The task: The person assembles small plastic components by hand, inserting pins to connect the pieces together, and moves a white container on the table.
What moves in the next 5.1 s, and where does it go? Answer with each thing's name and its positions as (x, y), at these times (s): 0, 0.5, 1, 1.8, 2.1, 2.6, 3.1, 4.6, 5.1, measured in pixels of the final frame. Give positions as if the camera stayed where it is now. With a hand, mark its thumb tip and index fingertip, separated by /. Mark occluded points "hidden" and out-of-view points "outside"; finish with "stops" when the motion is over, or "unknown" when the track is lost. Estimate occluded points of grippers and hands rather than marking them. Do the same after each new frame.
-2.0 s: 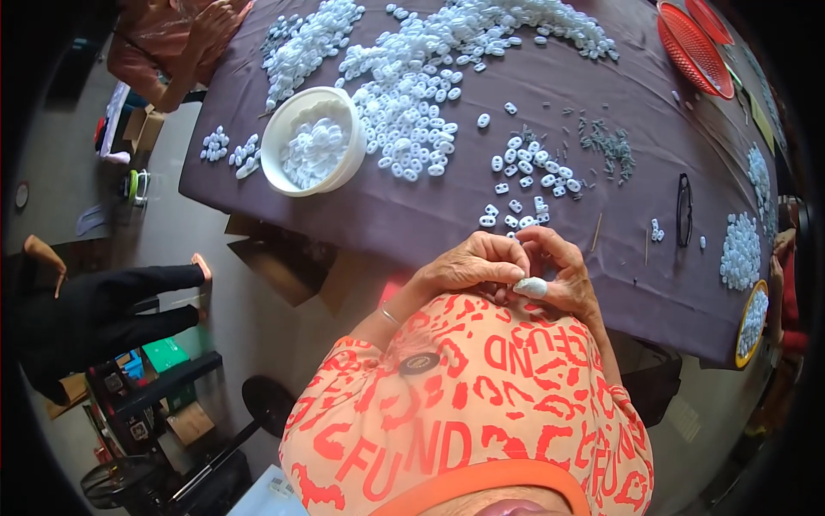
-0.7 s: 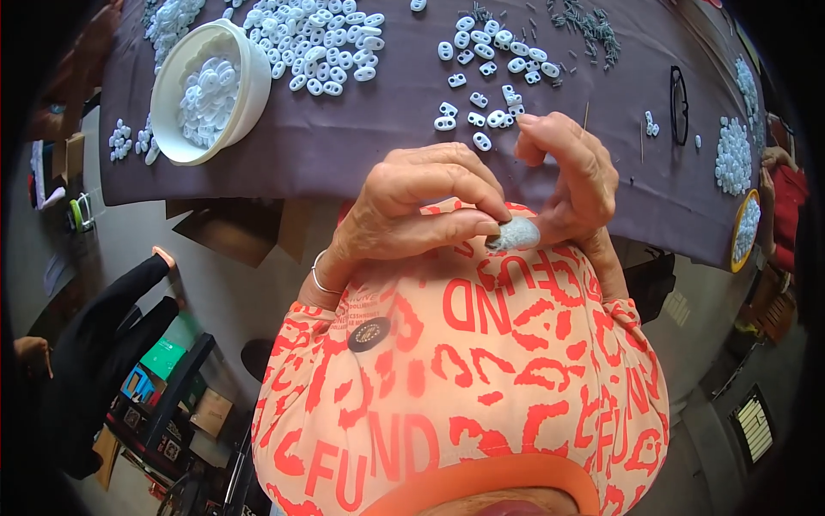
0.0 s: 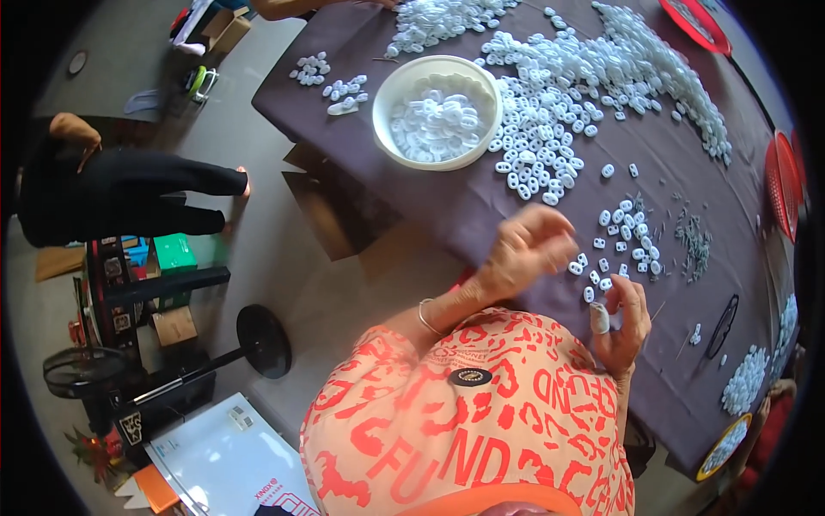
white plastic container: (437, 112) (439, 110) (438, 111) (399, 139) (401, 146) (412, 142) (441, 116) (477, 121) (477, 121)
black finger cot: hidden hidden hidden (465, 76) (465, 76) (469, 75) (577, 97) (642, 325) (632, 309)
left hand: (569, 251)/(569, 243) (446, 171)/(444, 174) (427, 147)/(419, 152) (359, 178)/(349, 177) (360, 187)/(351, 185) (369, 189)/(357, 183) (394, 152)/(385, 145) (618, 314)/(615, 315) (610, 304)/(610, 304)
right hand: (597, 302)/(614, 276) (596, 290)/(603, 272) (583, 292)/(589, 272) (590, 282)/(595, 265) (539, 151)/(534, 135) (475, 86)/(475, 76) (586, 112)/(579, 97) (626, 325)/(636, 321) (618, 317)/(627, 311)

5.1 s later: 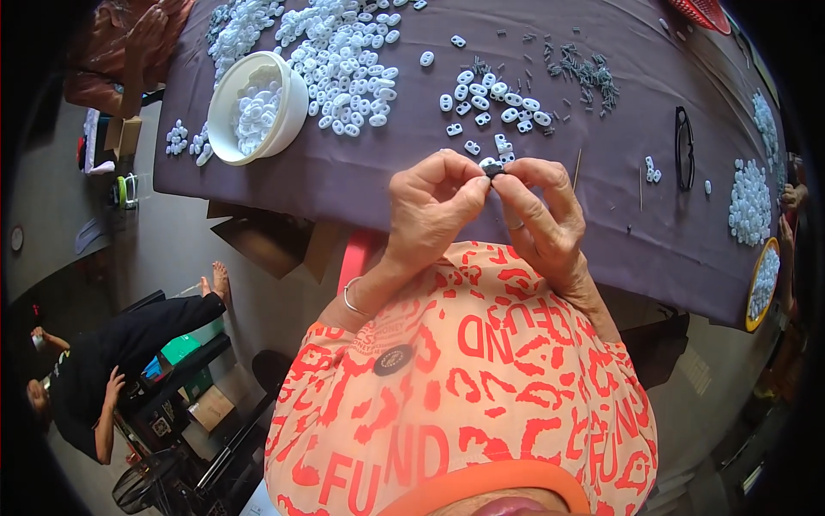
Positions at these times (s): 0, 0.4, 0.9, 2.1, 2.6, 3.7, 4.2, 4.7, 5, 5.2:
black finger cot: (492, 170) (476, 159) (479, 154) (480, 192) (471, 143) (476, 135) (485, 149) (494, 145) (492, 167) (489, 184)
left hand: (483, 182)/(486, 182) (478, 181)/(476, 176) (478, 178)/(478, 170) (474, 177)/(473, 172) (459, 158)/(446, 146) (477, 161)/(469, 152) (468, 146)/(465, 142) (435, 111)/(442, 105) (473, 154)/(490, 165) (480, 173)/(492, 192)
right hand: (509, 191)/(502, 178) (502, 228)/(491, 174) (497, 186)/(480, 160) (514, 194)/(482, 186) (532, 234)/(478, 150) (491, 205)/(489, 138) (505, 198)/(487, 152) (495, 231)/(485, 159) (512, 256)/(480, 171) (514, 271)/(474, 183)

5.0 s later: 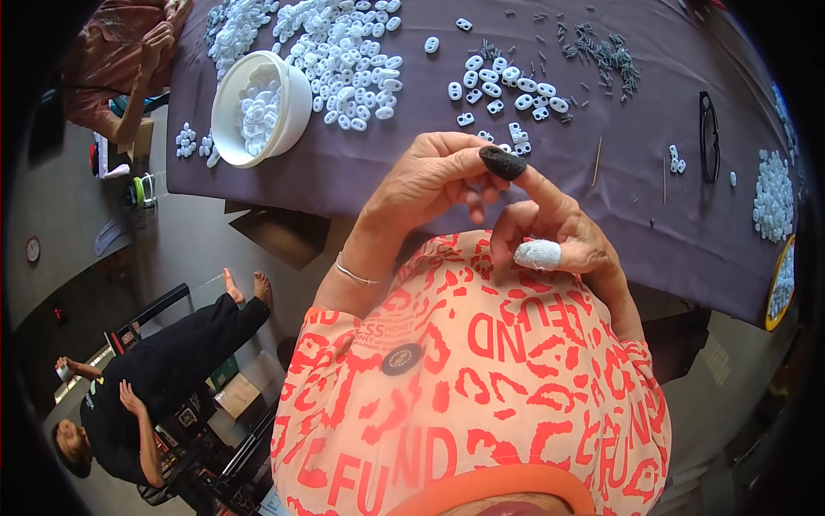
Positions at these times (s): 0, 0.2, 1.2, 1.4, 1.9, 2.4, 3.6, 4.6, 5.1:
black finger cot: (503, 163) (500, 181) (508, 141) (511, 145) (519, 144) (589, 135) (515, 162) (496, 123) (560, 144)
white oval two-hole plastic shell: (487, 178) (487, 178) (487, 178) (487, 178) (487, 178) (487, 178) (473, 183) (469, 171) (513, 156)
left hand: (484, 147)/(503, 157) (492, 168)/(505, 187) (498, 160)/(497, 155) (508, 166)/(504, 165) (514, 163)/(505, 137) (503, 162)/(503, 151) (473, 188)/(468, 178) (472, 177)/(464, 167) (503, 167)/(499, 152)
right hand: (526, 256)/(492, 164) (529, 272)/(487, 176) (494, 245)/(507, 156) (495, 246)/(508, 158) (590, 206)/(515, 145) (599, 173)/(582, 127) (523, 181)/(522, 165) (503, 139)/(505, 128) (552, 150)/(543, 150)

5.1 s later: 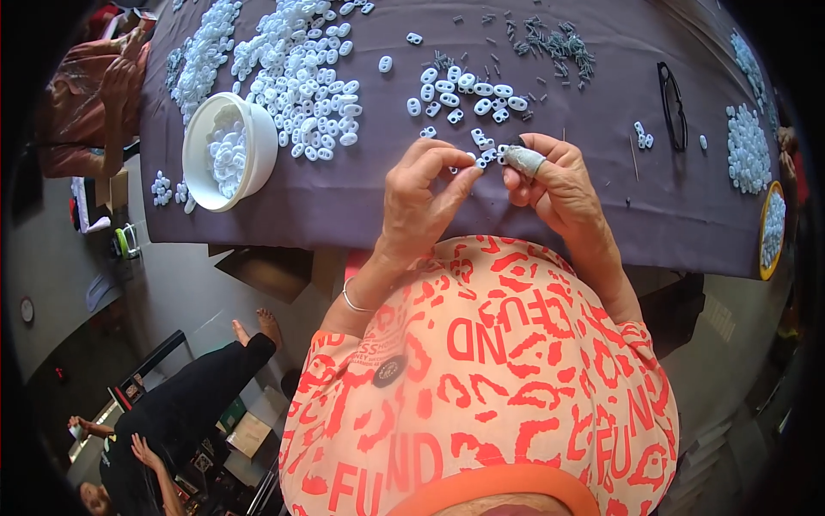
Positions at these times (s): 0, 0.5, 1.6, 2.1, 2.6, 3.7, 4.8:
black finger cot: (523, 142) (517, 162) (512, 166) (569, 142) (579, 137) (532, 182) (517, 191)
white oval two-hole plastic shell: (478, 163) (501, 171) (504, 174) (560, 147) (570, 140) (520, 197) (510, 202)
small white plastic insert: (503, 154) (501, 171) (503, 176) (554, 147) (563, 140) (517, 196) (507, 202)
small gray metal pin: hidden hidden hidden hidden (533, 101) (507, 193) (501, 199)
left hand: (471, 175)/(464, 161) (491, 180)/(489, 177) (493, 178)/(493, 180) (516, 137)/(513, 136) (522, 101)/(517, 94) (505, 201)/(503, 170) (497, 209)/(495, 183)
right hand: (516, 149)/(508, 152) (509, 173)/(506, 171) (506, 185)/(504, 178) (554, 154)/(551, 149) (567, 142)/(564, 145) (524, 198)/(521, 194) (516, 207)/(513, 207)

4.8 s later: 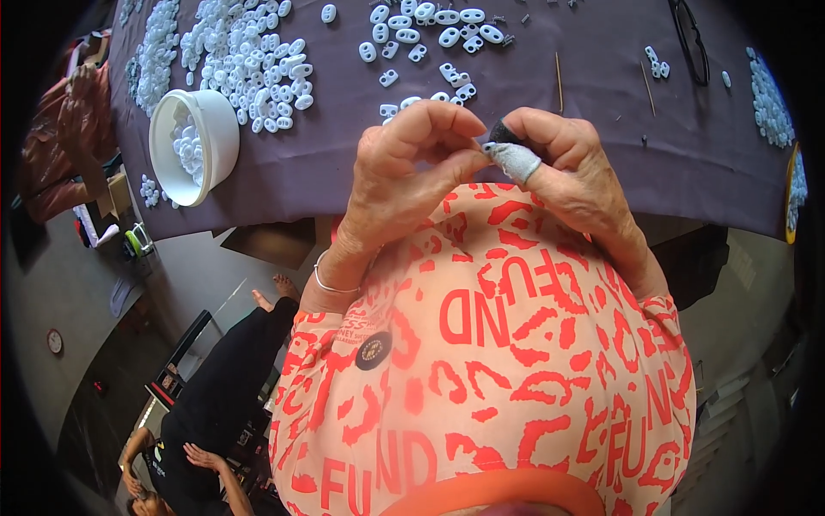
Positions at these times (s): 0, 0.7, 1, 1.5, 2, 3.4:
black finger cot: (503, 133) (510, 124) (513, 124) (525, 121) (509, 125) (498, 115)
white oval two-hole plastic shell: (491, 150) (494, 136) (495, 137) (509, 134) (492, 136) (479, 123)
small white plastic insert: (491, 147) (494, 134) (495, 135) (509, 131) (491, 133) (478, 120)
small gray metal pin: (482, 144) (482, 142) (488, 144) (461, 137) (464, 138) (468, 127)
left hand: (479, 157)/(472, 127) (479, 149)/(474, 118) (478, 153)/(479, 141) (458, 149)/(455, 134) (452, 140)/(453, 133) (451, 125)/(459, 126)
right hand: (503, 153)/(500, 153) (503, 143)/(499, 142) (503, 138)/(502, 143) (517, 138)/(515, 140) (501, 140)/(499, 142) (487, 130)/(483, 127)

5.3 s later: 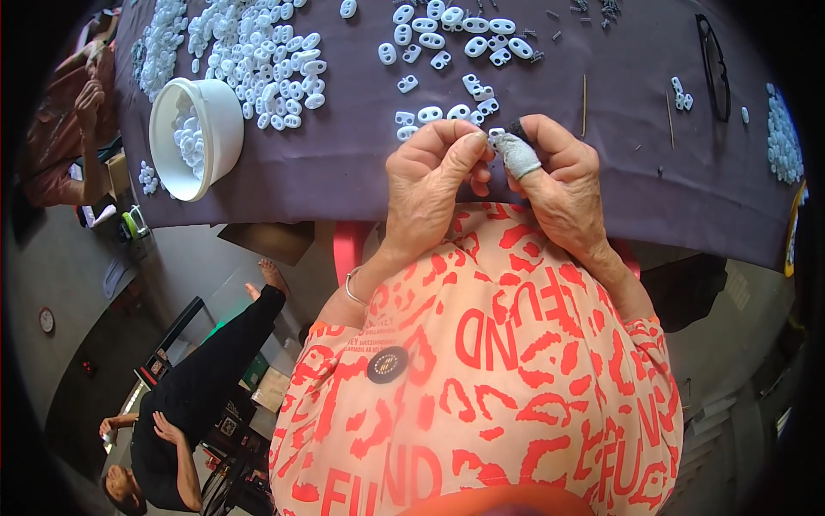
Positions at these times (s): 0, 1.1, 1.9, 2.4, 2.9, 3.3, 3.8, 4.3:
small gray metal pin: (487, 138) (484, 130) (486, 130) (488, 127) (489, 127) (488, 127) (489, 150) (483, 156)
left hand: (473, 138)/(479, 136) (469, 132)/(476, 126) (473, 132)/(482, 133) (469, 125)/(486, 131) (473, 130)/(484, 128) (470, 128)/(478, 119) (475, 151)/(474, 141) (468, 156)/(476, 145)
right hand: (506, 147)/(500, 138) (507, 135)/(501, 140) (506, 140)/(502, 139) (507, 132)/(500, 136) (507, 133)/(503, 138) (503, 139)/(497, 139) (508, 146)/(502, 143) (506, 160)/(507, 155)

